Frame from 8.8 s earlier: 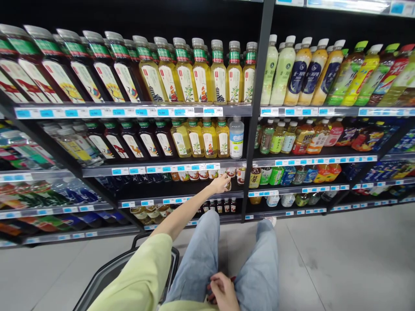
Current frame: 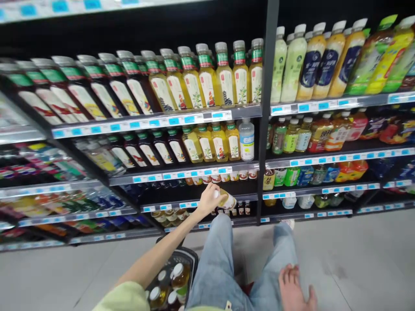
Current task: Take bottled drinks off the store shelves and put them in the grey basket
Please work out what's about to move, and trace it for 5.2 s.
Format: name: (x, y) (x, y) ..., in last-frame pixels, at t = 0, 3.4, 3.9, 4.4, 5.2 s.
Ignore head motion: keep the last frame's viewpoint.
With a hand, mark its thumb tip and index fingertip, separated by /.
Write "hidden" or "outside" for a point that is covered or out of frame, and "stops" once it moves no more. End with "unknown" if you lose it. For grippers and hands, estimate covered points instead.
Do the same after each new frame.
small yellow tea bottle with white cap: (225, 200) outside outside outside outside
left hand: (226, 195)/(220, 194) outside outside (176, 256)/(182, 256) (208, 202)/(207, 193)
right hand: (315, 283)/(299, 267) outside unknown

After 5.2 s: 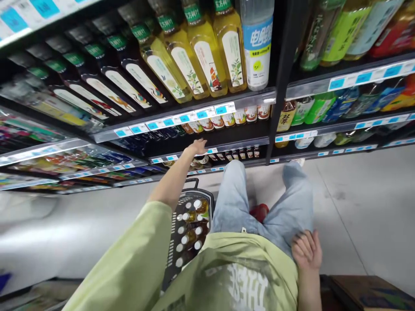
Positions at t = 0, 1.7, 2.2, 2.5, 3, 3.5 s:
clear water bottle with blue and white label: (258, 43) (258, 43) (258, 43) (255, 45) (253, 48) (248, 67)

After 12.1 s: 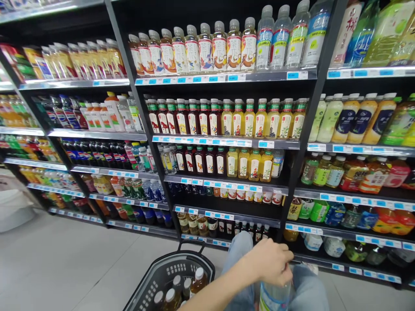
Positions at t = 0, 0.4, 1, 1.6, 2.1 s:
clear water bottle with blue and white label: (275, 292) (272, 288) (267, 299) (259, 292) (226, 304)
left hand: (288, 272)/(284, 266) (282, 253)/(280, 254) (271, 269)/(266, 264) (255, 255)/(250, 259) (220, 268)/(218, 271)

